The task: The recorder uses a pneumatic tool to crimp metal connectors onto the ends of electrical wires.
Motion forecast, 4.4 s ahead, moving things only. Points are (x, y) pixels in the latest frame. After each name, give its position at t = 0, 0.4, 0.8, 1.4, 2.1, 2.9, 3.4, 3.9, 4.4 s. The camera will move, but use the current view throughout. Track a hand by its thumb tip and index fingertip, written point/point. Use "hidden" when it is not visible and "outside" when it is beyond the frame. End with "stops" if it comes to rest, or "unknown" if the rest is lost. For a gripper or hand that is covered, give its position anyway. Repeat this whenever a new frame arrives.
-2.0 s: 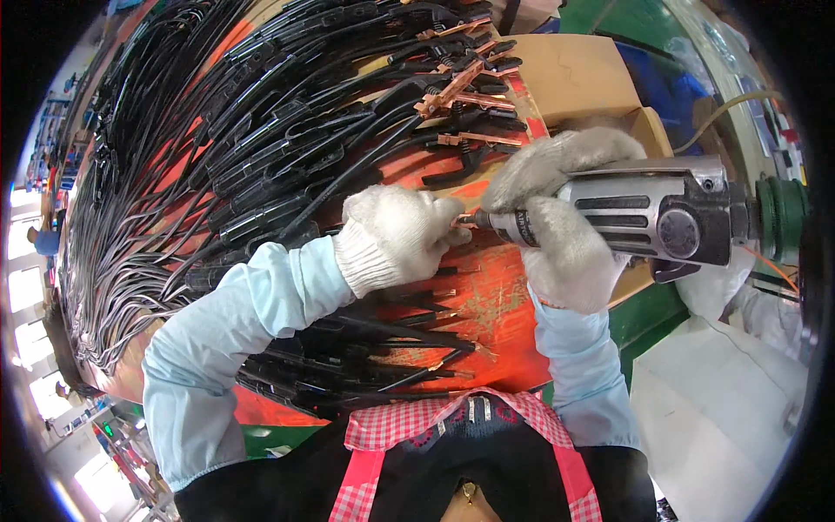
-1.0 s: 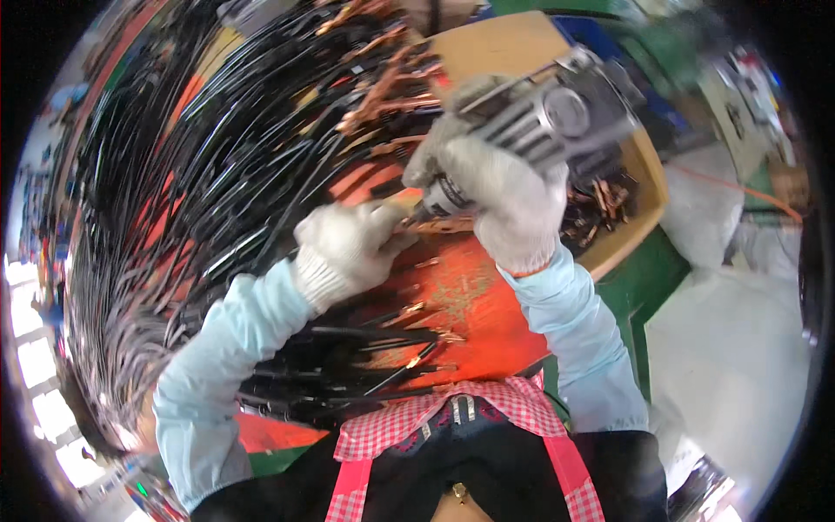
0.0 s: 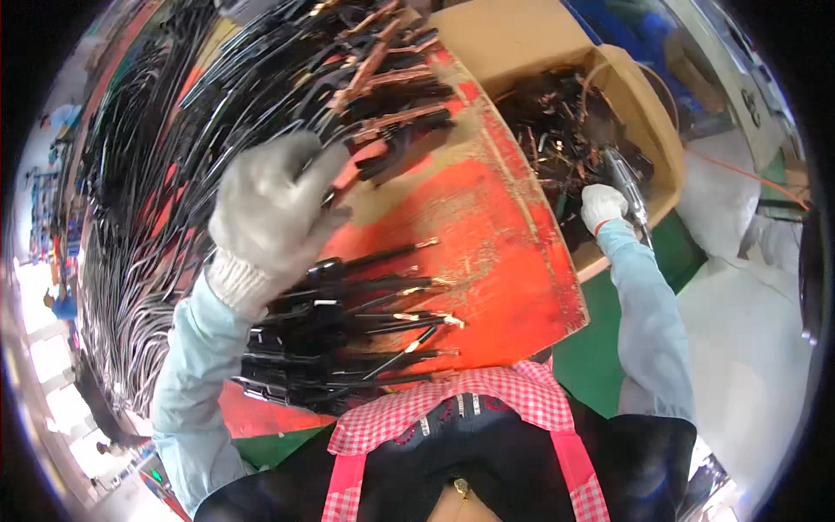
silver pneumatic screwdriver: (628, 187) (611, 177) (611, 177) (611, 177) (611, 177) (604, 175) (613, 180) (599, 151) (564, 163)
copper clamp with black lever: hidden hidden (481, 205) (445, 232) (427, 235) (451, 228) (459, 208) (451, 209) (446, 216)
black cable with handle sleeve: (359, 261) (350, 257) (334, 241) (351, 249) (336, 256) (290, 276) (317, 258) (301, 260) (303, 265)
left hand: (327, 207)/(335, 146) (396, 252)/(389, 232) (393, 234)/(401, 232) (403, 245)/(409, 249) (382, 261)/(383, 250) (417, 258)/(409, 224) (428, 244)/(415, 209) (415, 239)/(397, 228) (422, 240)/(395, 238)
right hand: (589, 209)/(588, 206) (606, 160)/(607, 156) (499, 211)/(495, 191) (431, 250)/(436, 224) (423, 249)/(424, 225) (608, 158)/(631, 140) (605, 155)/(599, 148) (544, 154)/(504, 130) (478, 167)/(480, 100)

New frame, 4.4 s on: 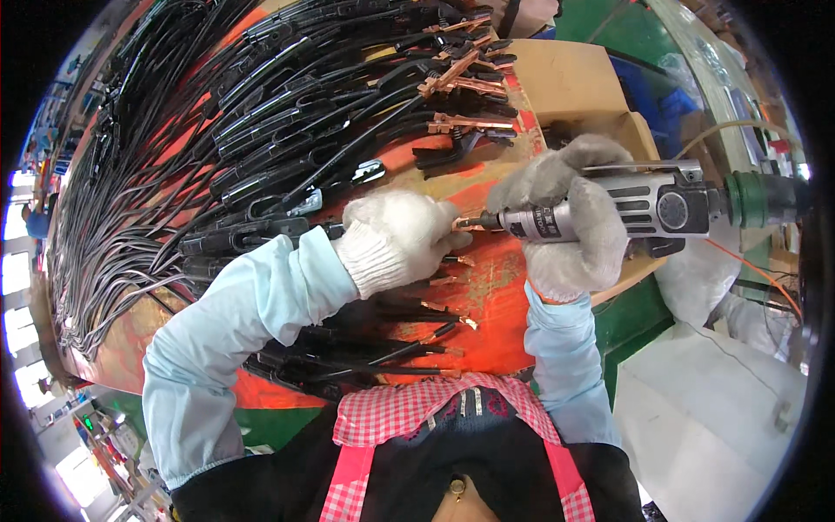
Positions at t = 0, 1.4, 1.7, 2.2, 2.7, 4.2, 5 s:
silver pneumatic screwdriver: (633, 206) (623, 174) (629, 202) (617, 228) stops
copper clamp with black lever: (478, 224) (475, 225) (459, 145) (459, 124) stops
black cable with handle sleeve: (333, 231) (326, 224) (357, 165) (354, 143) (380, 147) stops
copper clamp with black lever: hidden hidden hidden hidden hidden (507, 222) (491, 230)
black cable with handle sleeve: hidden hidden hidden hidden (365, 274) (403, 217) (397, 226)
left hand: (459, 240)/(429, 231) (438, 233)/(436, 212) (395, 123)/(444, 95) (400, 145)/(437, 110) (379, 189)/(378, 166) (484, 219)/(479, 230) (469, 232)/(460, 232)
right hand: (571, 188)/(581, 138) (626, 140)/(589, 129) (617, 220)/(633, 213) (545, 192)/(558, 183) (591, 187)/(568, 188) (503, 241)/(511, 212) (487, 243)/(493, 214)

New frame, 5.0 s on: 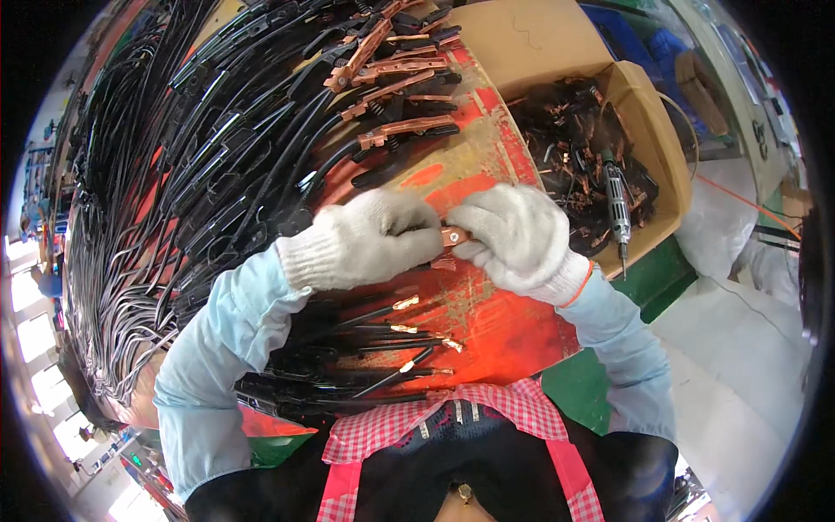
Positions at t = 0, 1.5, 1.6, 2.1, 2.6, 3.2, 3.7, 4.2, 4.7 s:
silver pneumatic screwdriver: (616, 200) (670, 165) (668, 147) (645, 183) (608, 236) (564, 330) (700, 190) (637, 182) (651, 176)
copper clamp with black lever: (458, 238) (476, 210) (475, 206) (477, 209) (470, 212) (470, 216) (426, 181) (441, 139) (441, 139)
black cable with handle sleeve: (359, 251) (298, 258) (297, 254) (303, 249) (306, 249) (303, 248) (299, 220) (326, 200) (326, 200)
left hand: (431, 246)/(425, 245) (445, 231)/(437, 208) (442, 230)/(431, 212) (443, 234)/(423, 223) (442, 231)/(424, 224) (437, 231)/(425, 217) (396, 184)/(385, 154) (478, 479)/(440, 476) (417, 323)/(395, 317)
right hand: (457, 252)/(455, 221) (667, 153)/(653, 139) (664, 132)/(640, 110) (626, 169)/(533, 110) (566, 173)/(562, 109) (520, 212)/(533, 137) (626, 134)/(615, 130) (633, 195)/(647, 179) (593, 196)/(608, 170)

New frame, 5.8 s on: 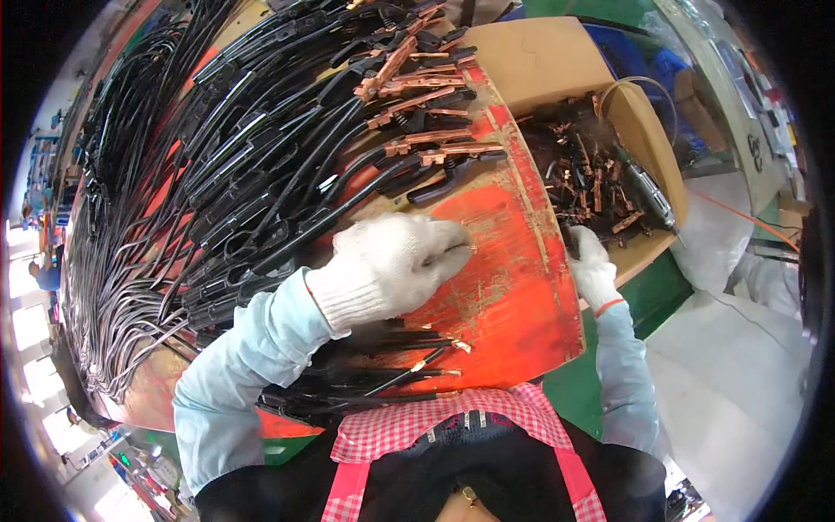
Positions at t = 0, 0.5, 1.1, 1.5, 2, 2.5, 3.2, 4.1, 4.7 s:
silver pneumatic screwdriver: (648, 192) (648, 192) (648, 192) (648, 192) (648, 192) (648, 192) (635, 171) (673, 204) (617, 211)
copper clamp with black lever: hidden (613, 222) (486, 243) (480, 246) (464, 253) (455, 252) (485, 258) (481, 242) (474, 246)
black cable with handle sleeve: (372, 268) (372, 260) (365, 255) (368, 263) (360, 268) (347, 272) (315, 279) (322, 272) (325, 269)
left hand: (458, 261)/(452, 248) (447, 244)/(447, 240) (445, 239)/(442, 248) (442, 260)/(441, 261) (444, 263)/(430, 279) (416, 274)/(408, 266) (448, 279)/(439, 247) (456, 257)/(442, 235) (456, 262)/(433, 250)
right hand: (557, 242)/(570, 227) (599, 231)/(618, 209) (474, 265)/(483, 232) (477, 272)/(478, 234) (471, 266)/(458, 239) (455, 269)/(447, 236) (639, 198)/(653, 172) (685, 160)/(666, 150) (598, 195)/(579, 157)

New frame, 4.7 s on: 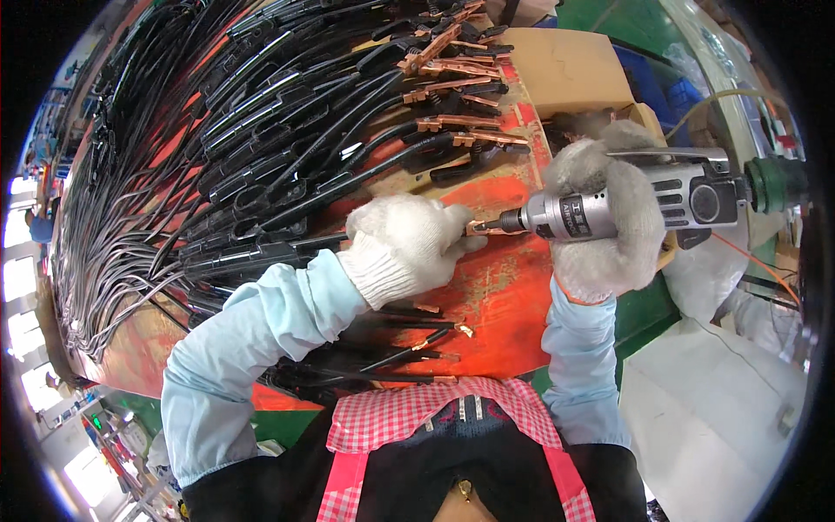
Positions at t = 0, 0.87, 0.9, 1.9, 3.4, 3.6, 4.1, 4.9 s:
silver pneumatic screwdriver: (646, 202) (643, 225) (643, 226) (633, 200) (630, 212) stops
copper clamp with black lever: (496, 228) (493, 232) (492, 232) (487, 127) stops
black cable with handle sleeve: (333, 239) (331, 239) (331, 239) hidden (373, 159) stops
black cable with handle sleeve: hidden hidden hidden hidden (340, 239) (357, 224) (352, 236) (368, 227)
bunch of black stripped cables: (346, 352) (346, 352) (346, 352) (346, 352) (293, 319) (336, 320) stops
left hand: (469, 247)/(446, 233) (465, 245)/(448, 228) (465, 245)/(448, 228) (393, 98)/(448, 69) (336, 319)/(333, 277) (393, 242)/(402, 213) (396, 239)/(401, 233) (433, 227)/(432, 221)
right hand: (627, 190)/(613, 154) (613, 193)/(589, 154) (617, 196)/(592, 157) (628, 216)/(643, 210) (468, 292)/(463, 274) (507, 264)/(513, 250) (585, 191)/(590, 189) (569, 187)/(581, 197)

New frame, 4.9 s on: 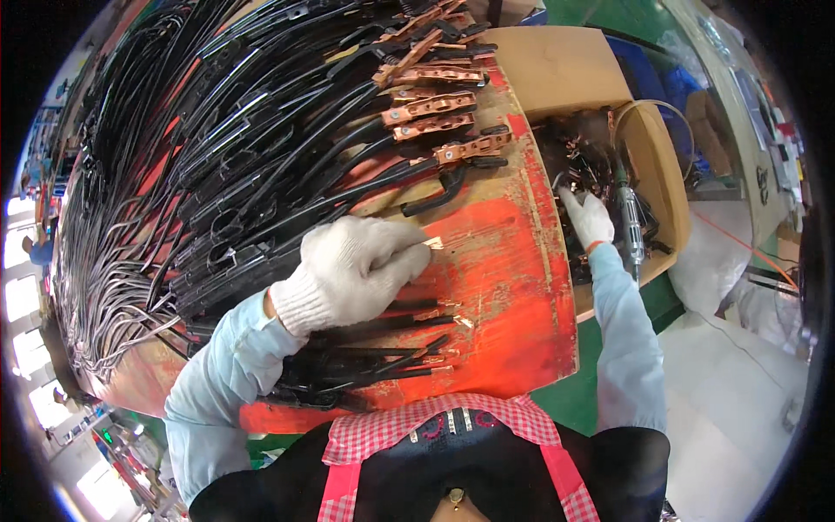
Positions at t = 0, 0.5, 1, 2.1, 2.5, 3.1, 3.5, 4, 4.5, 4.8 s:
silver pneumatic screwdriver: (629, 219) (629, 219) (629, 219) (629, 219) (629, 219) (629, 219) (629, 219) (632, 206) (654, 220) (654, 231)
copper clamp with black lever: hidden (634, 243) (474, 259) (462, 273) (456, 288) (446, 268) (436, 272) (473, 278) (463, 263) (462, 256)
black cable with handle sleeve: (352, 264) (346, 262) (354, 267) (355, 275) (350, 289) (347, 278) (342, 281) (337, 288) (309, 289) (308, 283)
left hand: (419, 260)/(420, 251) (421, 257)/(427, 256) (426, 264)/(430, 264) (427, 279)/(422, 283) (420, 297)/(415, 313) (408, 280)/(407, 267) (393, 285)/(395, 280) (412, 316)/(419, 258) (430, 283)/(428, 249) (432, 270)/(420, 253)
right hand: (568, 193)/(581, 201) (623, 242)/(624, 207) (454, 278)/(460, 244) (462, 286)/(448, 251) (469, 299)/(448, 263) (447, 286)/(440, 250) (431, 287)/(428, 256) (616, 217)/(642, 196) (658, 206)/(657, 193) (561, 231)/(575, 203)

